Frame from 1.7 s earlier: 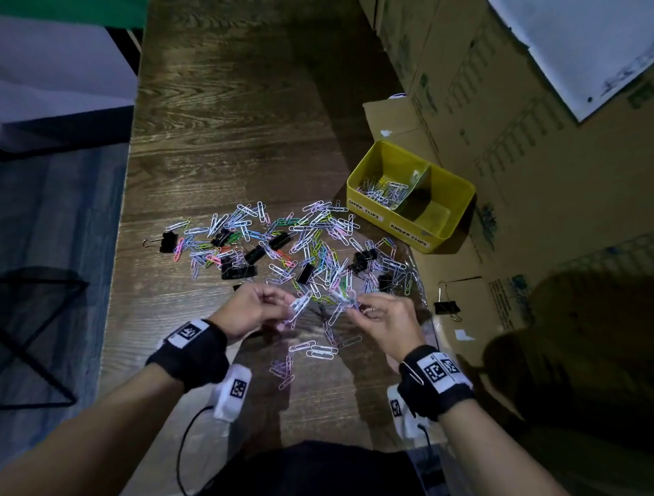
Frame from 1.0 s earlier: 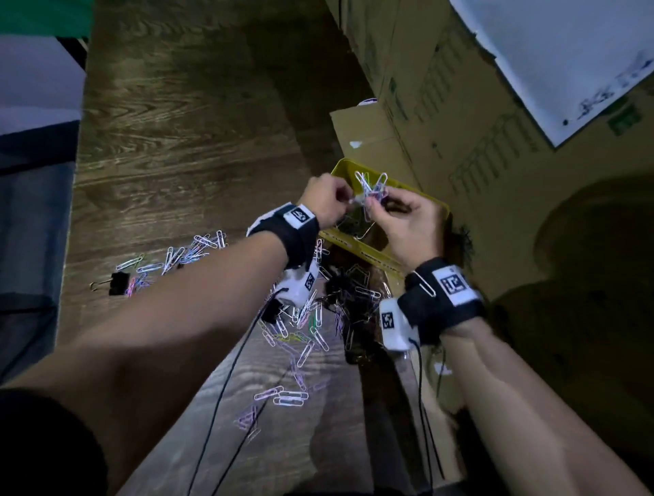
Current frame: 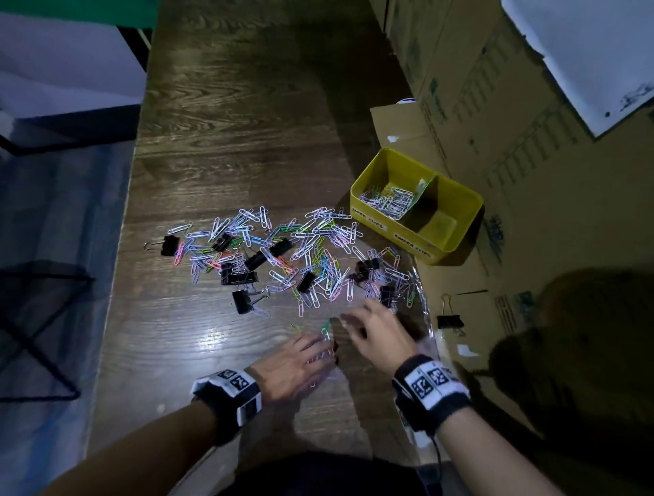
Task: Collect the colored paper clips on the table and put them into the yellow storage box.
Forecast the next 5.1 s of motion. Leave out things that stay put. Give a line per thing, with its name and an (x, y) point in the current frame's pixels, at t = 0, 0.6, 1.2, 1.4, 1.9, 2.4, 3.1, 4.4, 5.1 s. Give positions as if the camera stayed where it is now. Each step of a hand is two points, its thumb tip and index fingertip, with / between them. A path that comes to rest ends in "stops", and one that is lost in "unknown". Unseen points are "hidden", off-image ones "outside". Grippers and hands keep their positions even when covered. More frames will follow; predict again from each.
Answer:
bunch of colored paper clips: (323, 353) (307, 362) (306, 362) (308, 357) (364, 279) (409, 177) hidden hidden hidden
bunch of white paper clips: hidden hidden hidden hidden (313, 362) (313, 362) (313, 362) (299, 367) (309, 353)
left hand: (322, 378)/(332, 362) (299, 377)/(312, 326) (295, 377)/(289, 376) (292, 355)/(300, 354) (308, 279)/(308, 276) (389, 191)/(390, 188) (288, 331)/(297, 322) (279, 372)/(283, 360) (278, 377)/(282, 373)
right hand: (350, 328)/(341, 314) (300, 388)/(321, 324) (324, 367)/(316, 365) (320, 356)/(316, 355) (360, 288)/(363, 277) (404, 182)/(410, 168) (320, 334)/(314, 311) (307, 367)/(309, 354) (313, 356)/(312, 357)

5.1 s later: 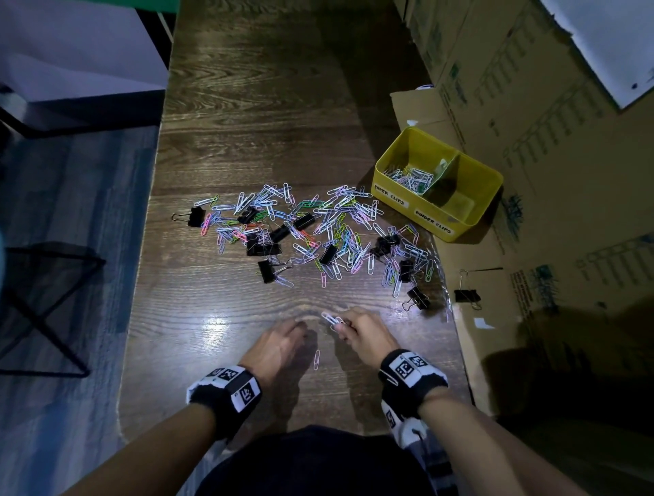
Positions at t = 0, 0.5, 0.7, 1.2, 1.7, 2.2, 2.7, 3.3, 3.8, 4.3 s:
bunch of colored paper clips: hidden (291, 321) (278, 333) (280, 343) (283, 354) hidden hidden hidden hidden hidden
bunch of white paper clips: (332, 320) (346, 315) (346, 320) (343, 327) (348, 314) (331, 328) (440, 229) (417, 142) hidden hidden
left hand: (303, 341)/(306, 339) (292, 313)/(296, 306) (278, 321)/(290, 321) (303, 348)/(302, 342) (297, 336)/(294, 345) (319, 357)/(316, 354) (359, 212)/(357, 212) (396, 157)/(406, 156) (381, 254)/(400, 237) (386, 253)/(389, 244)
right hand: (337, 323)/(335, 325) (347, 321)/(337, 320) (347, 325)/(335, 322) (347, 330)/(328, 324) (332, 329)/(343, 328) (329, 328)/(328, 319) (432, 230)/(437, 239) (411, 142)/(409, 151) (418, 175)/(410, 170) (424, 258)/(421, 254)

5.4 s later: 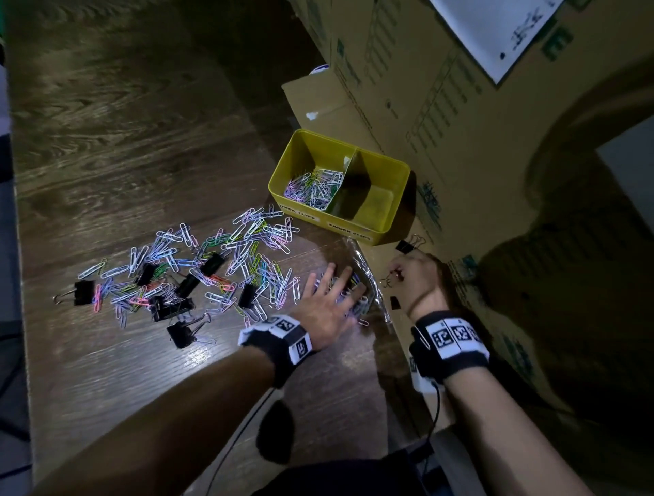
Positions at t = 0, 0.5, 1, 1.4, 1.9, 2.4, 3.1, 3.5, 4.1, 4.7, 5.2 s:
bunch of colored paper clips: (353, 297) (332, 304) (337, 322) (327, 313) (289, 221) hidden hidden hidden hidden hidden hidden
bunch of colored paper clips: hidden hidden hidden (349, 314) (365, 256) (339, 163) hidden hidden hidden hidden hidden
left hand: (358, 316)/(364, 283) (301, 338)/(320, 295) (326, 323)/(336, 299) (317, 308)/(323, 302) (299, 227)/(305, 211) (314, 189)/(313, 181) (279, 370)/(295, 361) (280, 307)/(293, 295) (322, 323)/(309, 288) (310, 317)/(322, 300) (304, 304)/(306, 302)
right hand: (398, 274)/(389, 268) (329, 351)/(351, 290) (338, 338)/(339, 307) (345, 321)/(348, 298) (356, 264)/(365, 234) (328, 172)/(339, 145) (295, 179)/(288, 160) (314, 275)/(316, 270) (330, 345)/(352, 289) (333, 322)/(325, 307) (327, 311)/(324, 304)

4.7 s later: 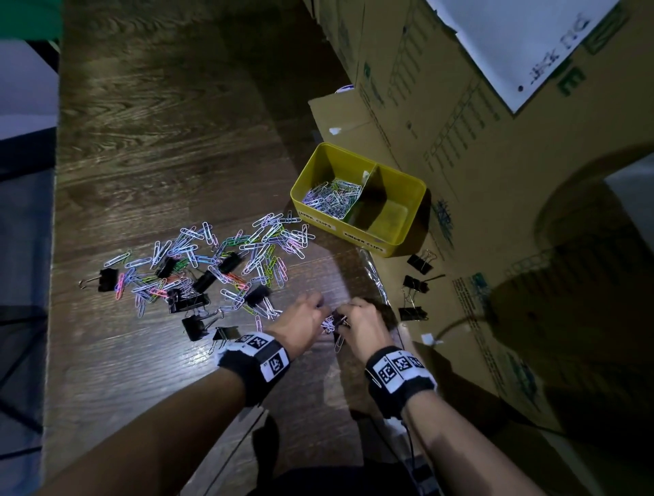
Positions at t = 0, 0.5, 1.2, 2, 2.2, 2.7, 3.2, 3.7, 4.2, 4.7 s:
bunch of colored paper clips: (332, 324) (323, 315) (311, 173) hidden hidden hidden hidden hidden hidden hidden
bunch of pink and white paper clips: hidden hidden (330, 323) (330, 323) (330, 323) (330, 321) (332, 323) (334, 320) (347, 314) (358, 307)
left hand: (320, 322)/(332, 307) (315, 308)/(316, 307) (316, 170)/(317, 166) (285, 316)/(290, 320) (281, 333)/(304, 314) (313, 338)/(314, 299) (312, 327)/(325, 310) (313, 319)/(316, 307) (301, 306)/(311, 303) (314, 332)/(301, 329)
right hand: (342, 329)/(335, 313) (337, 317)/(334, 310) (358, 240)/(361, 227) (338, 199)/(325, 197) (331, 199)/(323, 193) (333, 345)/(338, 297) (346, 334)/(335, 320) (338, 329)/(343, 313) (347, 324)/(353, 321) (357, 309)/(354, 312)

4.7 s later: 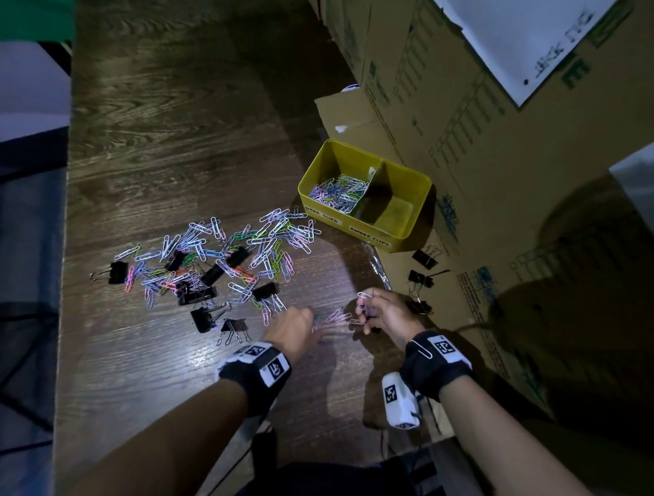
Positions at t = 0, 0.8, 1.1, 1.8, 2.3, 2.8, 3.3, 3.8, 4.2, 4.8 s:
bunch of pink and white paper clips: (364, 300) (355, 309) (359, 309) (356, 313) (348, 269) (340, 158) (310, 189) hidden hidden hidden
bunch of green and blue paper clips: (309, 293) (304, 296) (317, 300) (334, 316) (302, 190) hidden hidden hidden hidden hidden
bunch of colored paper clips: hidden hidden hidden hidden hidden hidden (274, 235) (272, 238) (287, 247) (294, 265)
left hand: (320, 325)/(307, 321) (313, 325)/(314, 309) (336, 309)/(318, 312) (331, 319)/(328, 309) (310, 198)/(311, 205) (313, 178)/(321, 166) (264, 307)/(274, 299) (274, 288)/(283, 278) (291, 237)/(290, 210) (285, 269)/(291, 268)
right hand: (363, 302)/(360, 305) (345, 316)/(351, 312) (350, 321)/(361, 315) (358, 317)/(350, 320) (342, 274)/(353, 285) (339, 167)/(339, 171) (305, 186)/(297, 176) (288, 267)/(285, 231) (290, 275)/(297, 224) (310, 271)/(303, 267)

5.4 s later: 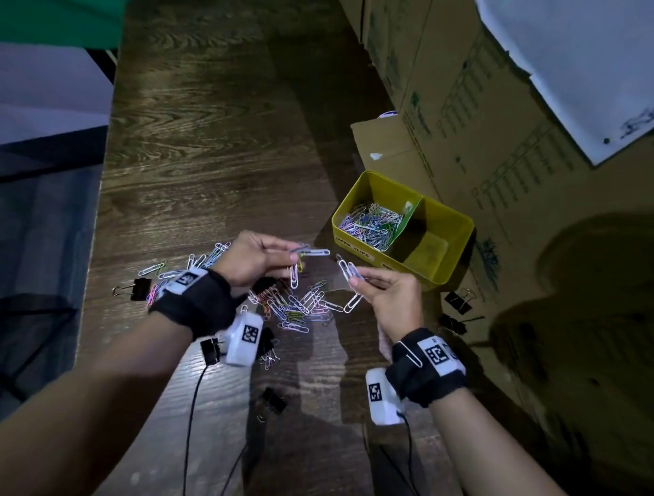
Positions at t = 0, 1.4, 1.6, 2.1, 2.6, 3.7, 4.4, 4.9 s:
bunch of colored paper clips: (305, 307) (314, 305) (308, 302) (310, 304) (317, 305) (382, 200) hidden hidden
left hand: (299, 259)/(303, 249) (300, 308)/(309, 299) (294, 303)/(307, 285) (304, 323)/(310, 287) (296, 306)/(303, 304) (365, 210)/(365, 211) (292, 301)/(309, 280) (310, 320)/(334, 276)
right hand: (350, 283)/(354, 270) (325, 261)/(316, 250) (309, 320)/(317, 275) (307, 324)/(319, 278) (321, 319)/(323, 287) (384, 205)/(391, 187) (323, 255)/(318, 246) (327, 337)/(331, 288)

